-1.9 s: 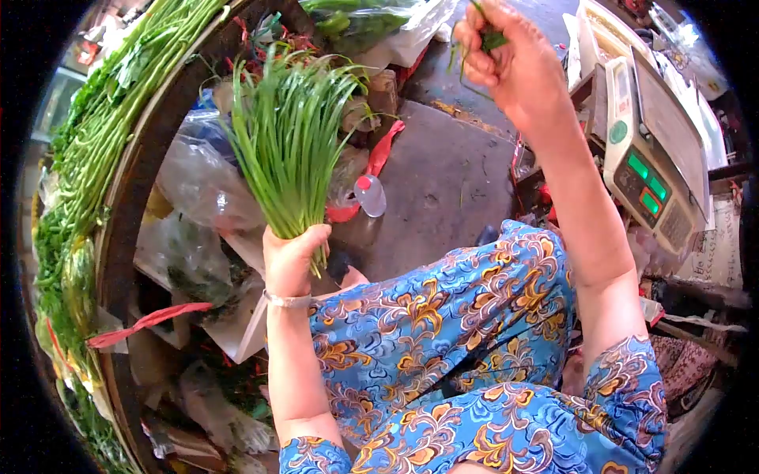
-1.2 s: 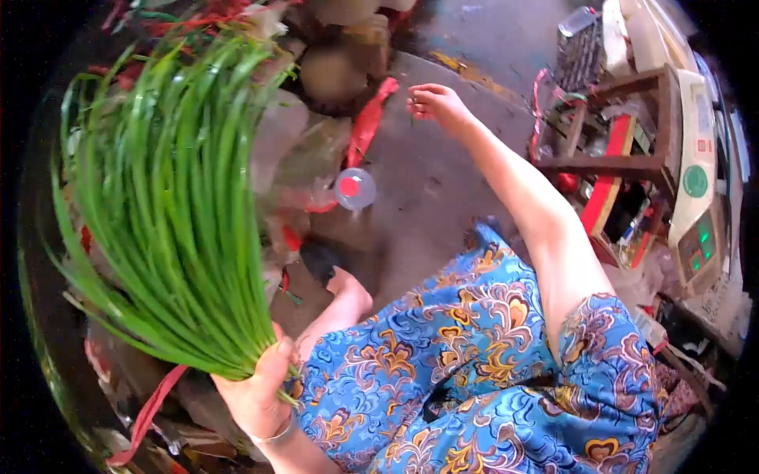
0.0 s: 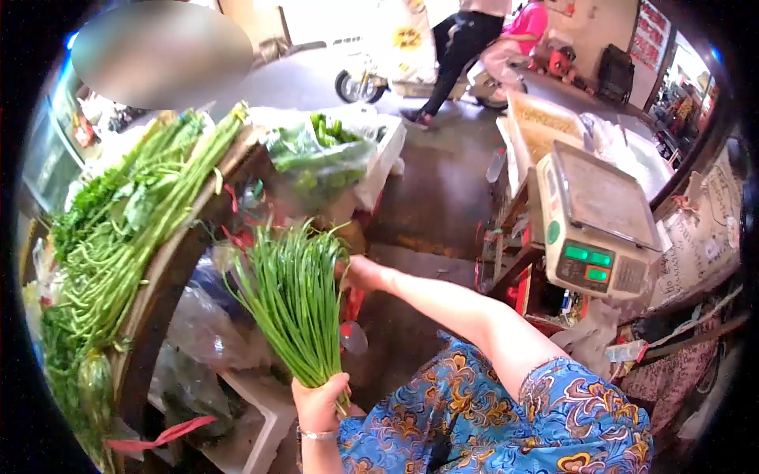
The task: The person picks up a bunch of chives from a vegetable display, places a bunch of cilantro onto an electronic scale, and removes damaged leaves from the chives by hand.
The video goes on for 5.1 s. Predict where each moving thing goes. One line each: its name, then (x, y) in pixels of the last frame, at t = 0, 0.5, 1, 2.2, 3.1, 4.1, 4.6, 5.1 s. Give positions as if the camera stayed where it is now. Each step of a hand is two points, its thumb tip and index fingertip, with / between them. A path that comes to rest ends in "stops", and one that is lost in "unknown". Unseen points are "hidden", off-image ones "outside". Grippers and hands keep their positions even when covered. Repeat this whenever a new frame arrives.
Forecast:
bunch of chives: (299, 302) (298, 319) (409, 289) (395, 306) (392, 299) (400, 296) stops
left hand: (345, 375)/(333, 360) (356, 383)/(346, 366) (391, 357)/(375, 331) outside/(182, 456) unknown
right hand: (337, 263)/(333, 271) (368, 371)/(353, 328) (376, 357)/(359, 343) (391, 351)/(383, 348) (395, 342)/(384, 340) (399, 336)/(386, 334) stops

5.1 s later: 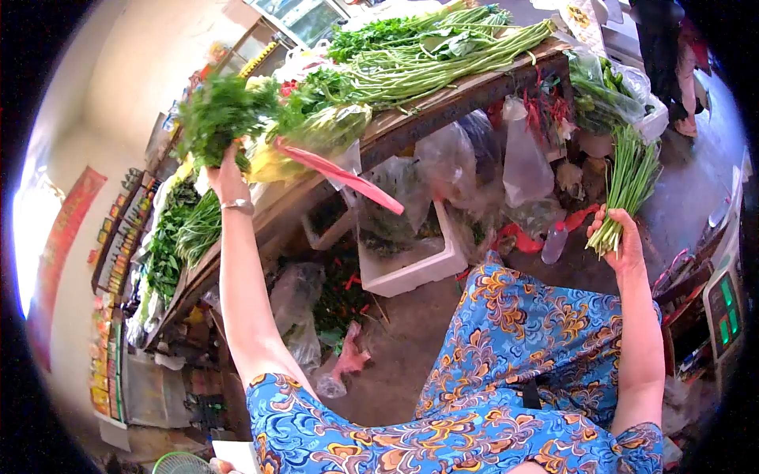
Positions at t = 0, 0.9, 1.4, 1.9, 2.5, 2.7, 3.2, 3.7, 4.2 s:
bunch of chives: (629, 186) (632, 187) (633, 190) (636, 192) (625, 211) (643, 212) (667, 184) (657, 199) (614, 183)
bunch of cilantro: (223, 118) (261, 114) (393, 395) (329, 188) (729, 176) hidden hidden hidden hidden
left hand: (236, 143)/(224, 137) (264, 156)/(250, 143) (370, 344)/(372, 339) (339, 243)/(347, 222) (690, 183)/(687, 174) unknown
right hand: (612, 209)/(606, 207) (618, 210)/(609, 206) (621, 208)/(612, 206) (622, 211)/(614, 209) (599, 231)/(597, 238) (609, 234)/(608, 239) (627, 221)/(622, 223) (626, 219)/(625, 224) (597, 227)/(592, 227)

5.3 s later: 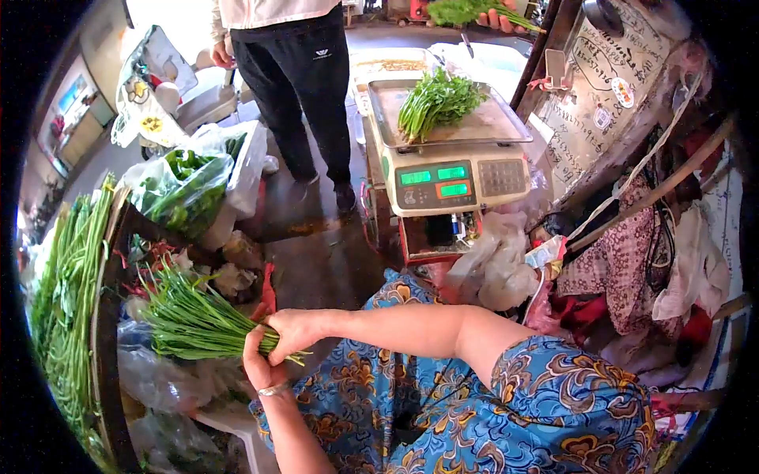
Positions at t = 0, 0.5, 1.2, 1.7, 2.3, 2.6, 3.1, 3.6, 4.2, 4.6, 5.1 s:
bunch of chives: (208, 322) (203, 329) (202, 327) (209, 330) (214, 337) (216, 333) (196, 301) (207, 310) (183, 329) (185, 324) (198, 310)
left hand: (257, 332)/(260, 315) (247, 335)/(251, 311) (248, 336)/(255, 334) (248, 339)/(252, 338) (250, 340)/(253, 340) (254, 338)/(258, 340) (233, 346)/(239, 326) (253, 330)/(260, 324) (250, 339)/(239, 325) (252, 339)/(242, 325) (261, 345)/(256, 319)
right hand: (278, 363)/(275, 341) (263, 350)/(263, 328) (259, 314)/(264, 310) (296, 273)/(292, 257) (493, 193)/(501, 169) (483, 186)/(491, 162) (233, 348)/(231, 335) (253, 314)/(257, 302) (268, 377)/(241, 309) (269, 373)/(250, 344) (264, 365)/(248, 343)

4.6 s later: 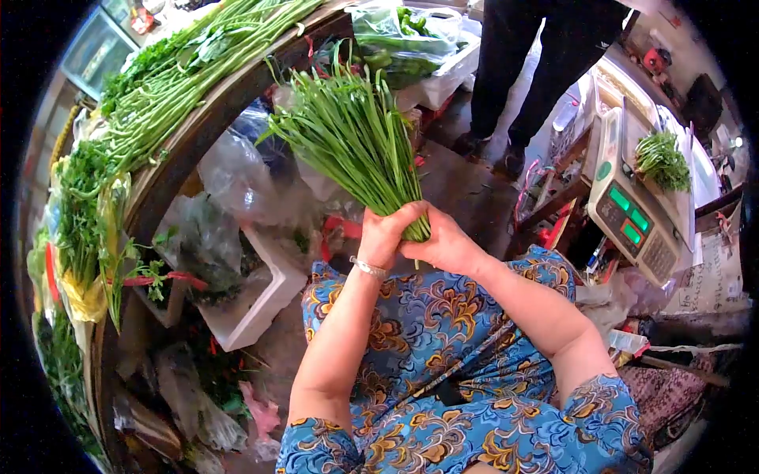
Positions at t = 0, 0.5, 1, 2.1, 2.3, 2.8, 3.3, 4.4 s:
bunch of chives: (353, 142) (388, 140) (396, 146) (385, 154) (391, 152) (391, 142) (412, 152) (420, 157)
left hand: (419, 207)/(414, 187) (432, 218)/(435, 193) (422, 213)/(419, 194) (432, 223)/(430, 194) (434, 226)/(434, 193) (424, 227)/(428, 208) (436, 239)/(433, 218) (429, 246)/(430, 222)
right hand: (402, 248)/(401, 209) (410, 238)/(408, 206) (411, 226)/(412, 201) (406, 257)/(415, 220) (405, 266)/(422, 222) (451, 199)/(456, 195) (467, 171)/(467, 155) (474, 164)/(480, 149)

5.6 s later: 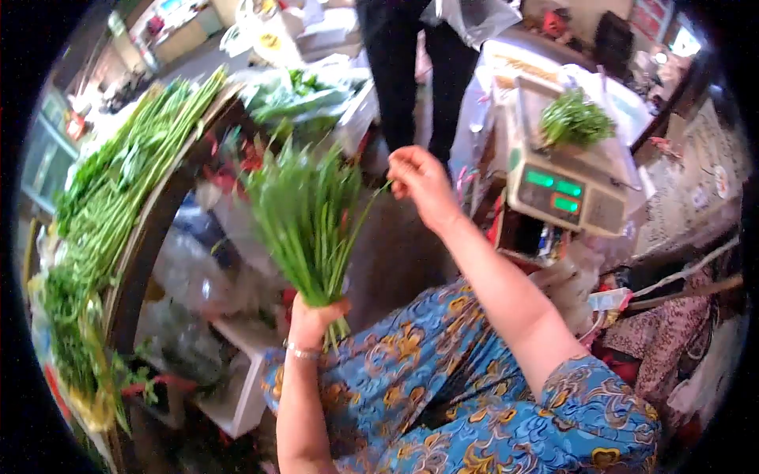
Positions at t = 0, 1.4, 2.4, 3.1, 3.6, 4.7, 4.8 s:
bunch of chives: (308, 228) (281, 239) (299, 240) (312, 236) (325, 239) (310, 243) (310, 242)
left hand: (346, 305)/(341, 289) (321, 308)/(316, 286) (336, 314)/(333, 296) (345, 315)/(340, 299) (349, 318)/(344, 301) (341, 307)/(335, 289) (340, 308)/(335, 288)
right hand: (393, 162)/(390, 163) (355, 221)/(356, 214) (376, 177)/(373, 176) (343, 233)/(344, 226) (346, 222)/(344, 212) (341, 268)/(336, 259) (341, 271)/(338, 264)

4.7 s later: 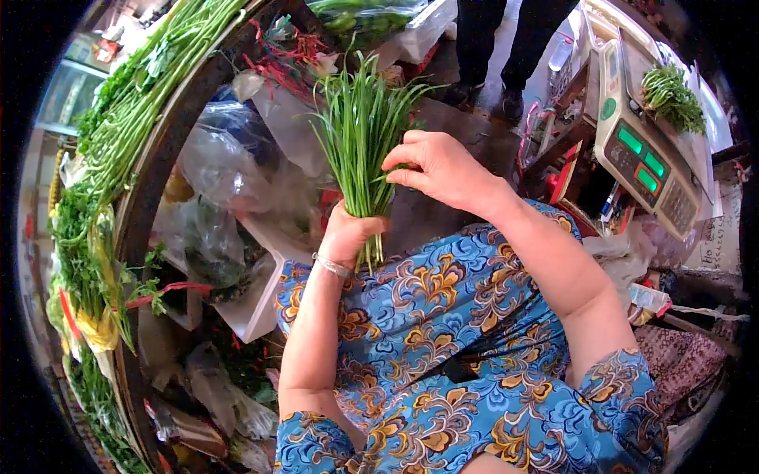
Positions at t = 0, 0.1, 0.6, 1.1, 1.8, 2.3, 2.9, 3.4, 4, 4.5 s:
bunch of chives: (362, 142) (362, 141) (365, 134) (384, 126) (365, 128) (385, 137) (370, 131) (381, 134) (376, 141) (385, 141)
left hand: (386, 223)/(383, 200) (385, 223)/(383, 199) (385, 222)/(383, 196) (384, 216)/(379, 189) (377, 222)/(379, 198) (387, 223)/(388, 202) (375, 231)/(377, 206) (383, 236)/(384, 216) (384, 237)/(390, 205) (385, 240)/(387, 217)
right hand: (396, 176)/(392, 165) (395, 180)/(393, 171) (423, 104)/(422, 106) (454, 76)/(445, 85) (492, 61)/(484, 71) (442, 108)/(433, 88) (473, 73)/(474, 77) (488, 63)/(478, 62) (423, 147)/(425, 136) (479, 65)/(471, 72)

